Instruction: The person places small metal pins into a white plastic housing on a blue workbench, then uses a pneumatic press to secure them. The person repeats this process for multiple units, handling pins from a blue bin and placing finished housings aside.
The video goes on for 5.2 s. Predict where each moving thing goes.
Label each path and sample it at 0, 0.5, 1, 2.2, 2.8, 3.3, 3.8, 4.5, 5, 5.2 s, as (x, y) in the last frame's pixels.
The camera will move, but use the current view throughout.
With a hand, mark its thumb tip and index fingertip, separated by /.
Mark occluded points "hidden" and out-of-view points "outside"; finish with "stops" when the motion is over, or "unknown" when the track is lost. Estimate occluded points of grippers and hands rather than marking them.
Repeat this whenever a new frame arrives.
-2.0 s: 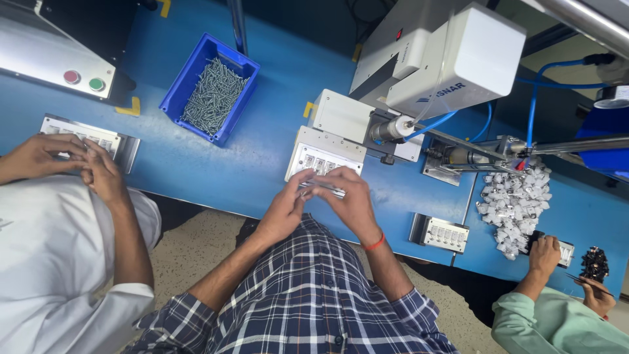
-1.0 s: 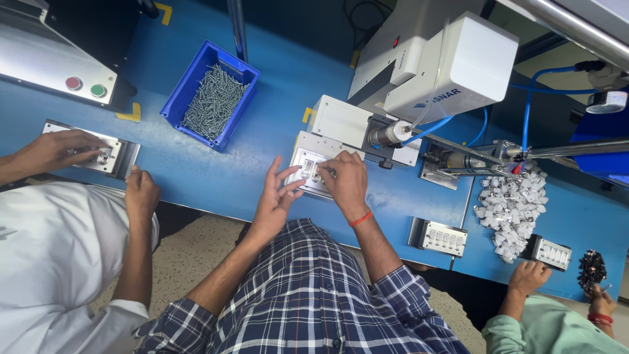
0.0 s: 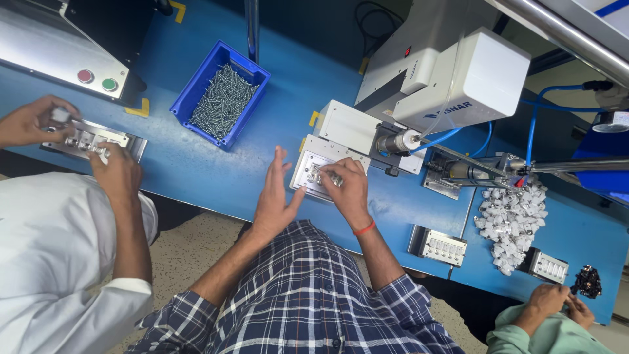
metal five-slot jig plate: (324, 178) (323, 175) (311, 171) (201, 77) (85, 137) stops
metal five-slot jig plate: (444, 248) (444, 248) (444, 248) (435, 246) (358, 204) (326, 178) stops
metal five-slot jig plate: (86, 141) (86, 141) (86, 141) (86, 141) (86, 141) (86, 141) (86, 141) (86, 141) (263, 190) (318, 211)
left hand: (304, 188)/(277, 149) (290, 192)/(271, 163) (308, 196)/(306, 180) (210, 81)/(197, 82) (298, 202)/(282, 174) (298, 213)/(305, 182) (298, 217)/(304, 183) (245, 193)/(218, 170) (254, 190)/(236, 170) (292, 207)/(289, 191)
right hand: (321, 175)/(323, 169) (315, 179)/(328, 160) (310, 194)/(325, 153) (434, 257)/(438, 225) (352, 220)/(367, 192) (314, 201)/(327, 158) (392, 176)/(403, 166) (416, 121)/(430, 91) (387, 194)/(384, 190) (319, 227)/(326, 205)

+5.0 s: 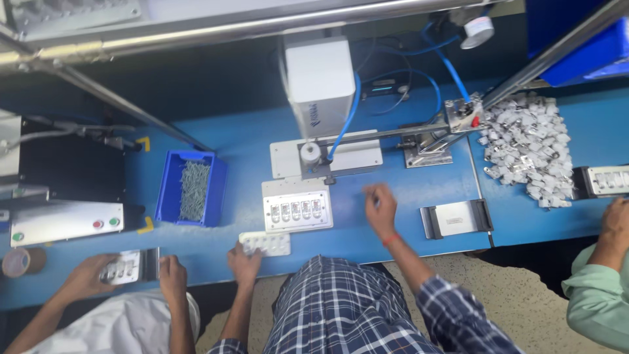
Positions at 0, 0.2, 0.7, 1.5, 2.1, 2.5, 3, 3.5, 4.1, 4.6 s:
metal five-slot jig plate: (265, 244) (312, 241) (395, 195) (448, 179) stops
handful of small metal pins: hidden hidden hidden hidden (189, 207) (189, 206) (186, 207) (184, 215) (185, 210) (249, 247)
left hand: (261, 247)/(240, 237) (299, 246)/(292, 232) (261, 250)/(259, 244) (212, 201)/(197, 185) (188, 194)/(187, 190) (172, 193)/(182, 183) (170, 198)/(175, 193) (167, 204)/(171, 200) (172, 195)/(173, 192) (249, 235)/(257, 235)
right hand: (370, 193)/(365, 192) (328, 253)/(325, 230) (392, 203)/(383, 198) (360, 262)/(373, 213) (360, 261)/(372, 212) (360, 261)/(371, 212) (359, 260)/(371, 213) (359, 260)/(370, 212) (357, 262)/(370, 213) (348, 256)/(354, 238)

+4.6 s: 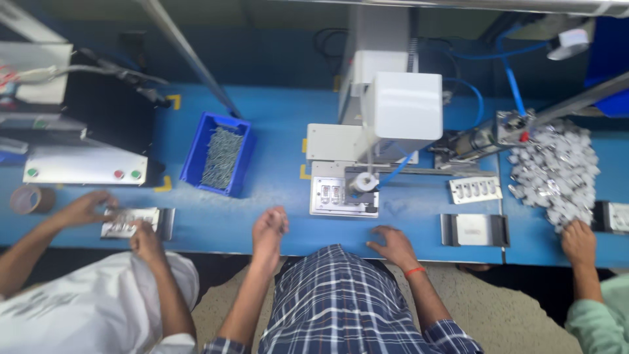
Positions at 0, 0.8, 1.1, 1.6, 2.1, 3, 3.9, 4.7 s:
handful of small metal pins: (275, 222) (328, 240) (315, 238) (327, 237) (337, 237) (327, 238) (323, 244) (321, 244)
left hand: (277, 210)/(284, 212) (334, 227)/(339, 224) (324, 227)/(329, 220) (337, 238)/(339, 225) (353, 242)/(356, 228) (339, 233)/(341, 227) (326, 235)/(337, 225) (330, 238)/(331, 210)
right hand: (366, 247)/(373, 231) (349, 243)/(349, 236) (384, 202)/(385, 197) (394, 195)/(396, 189) (357, 237)/(360, 233) (387, 198)/(393, 196) (378, 198)/(380, 193) (379, 220)/(381, 213)

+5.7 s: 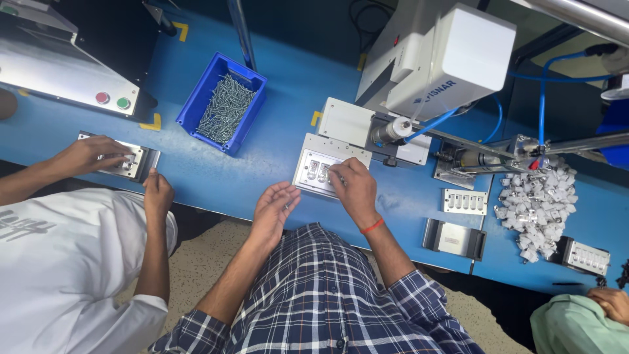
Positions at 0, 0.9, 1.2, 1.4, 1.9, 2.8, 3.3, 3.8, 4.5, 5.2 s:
handful of small metal pins: (281, 208) (301, 202) (299, 199) (298, 199) (266, 195) (213, 152) hidden hidden hidden hidden
left hand: (288, 195)/(288, 183) (302, 203)/(308, 168) (303, 197)/(292, 160) (301, 198)/(290, 160) (282, 187)/(265, 157) (224, 156)/(209, 131) (230, 141)/(213, 114) (280, 202)/(281, 189) (289, 207)/(291, 196) (290, 208)/(294, 198)
right hand: (330, 174)/(332, 170) (306, 199)/(307, 193) (307, 198)/(308, 190) (305, 200)/(303, 190) (323, 172)/(324, 167) (318, 166)/(318, 160) (317, 167)/(319, 163) (317, 167)/(317, 164) (319, 166)/(318, 161) (327, 192)/(349, 160)

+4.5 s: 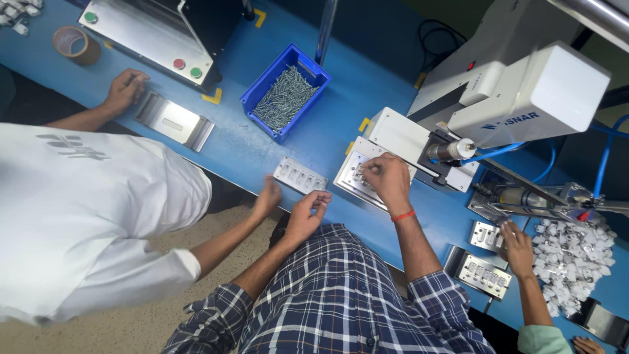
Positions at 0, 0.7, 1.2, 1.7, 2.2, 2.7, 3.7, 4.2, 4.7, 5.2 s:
metal five-slot jig plate: (300, 177) (300, 177) (300, 177) (300, 177) (300, 177) (300, 177) (300, 177) (308, 176) (309, 184) (476, 233)
metal five-slot jig plate: (371, 180) (371, 180) (371, 180) (371, 180) (371, 180) (371, 180) (272, 96) (273, 107) stops
left hand: (325, 205)/(329, 195) (327, 206)/(332, 198) (327, 175)/(323, 159) (358, 197)/(363, 166) (347, 193)/(360, 164) (348, 186)/(337, 153) (240, 256)/(238, 253) (234, 253)/(235, 248) (250, 238)/(254, 228) (265, 235)/(264, 229)
right hand: (365, 172)/(365, 167) (372, 198)/(401, 172) (366, 210)/(417, 177) (374, 216)/(418, 186) (370, 209)/(401, 176) (368, 203)/(393, 175) (264, 114)/(281, 86) (268, 176)/(265, 162) (321, 208)/(314, 189) (466, 249)/(473, 234)

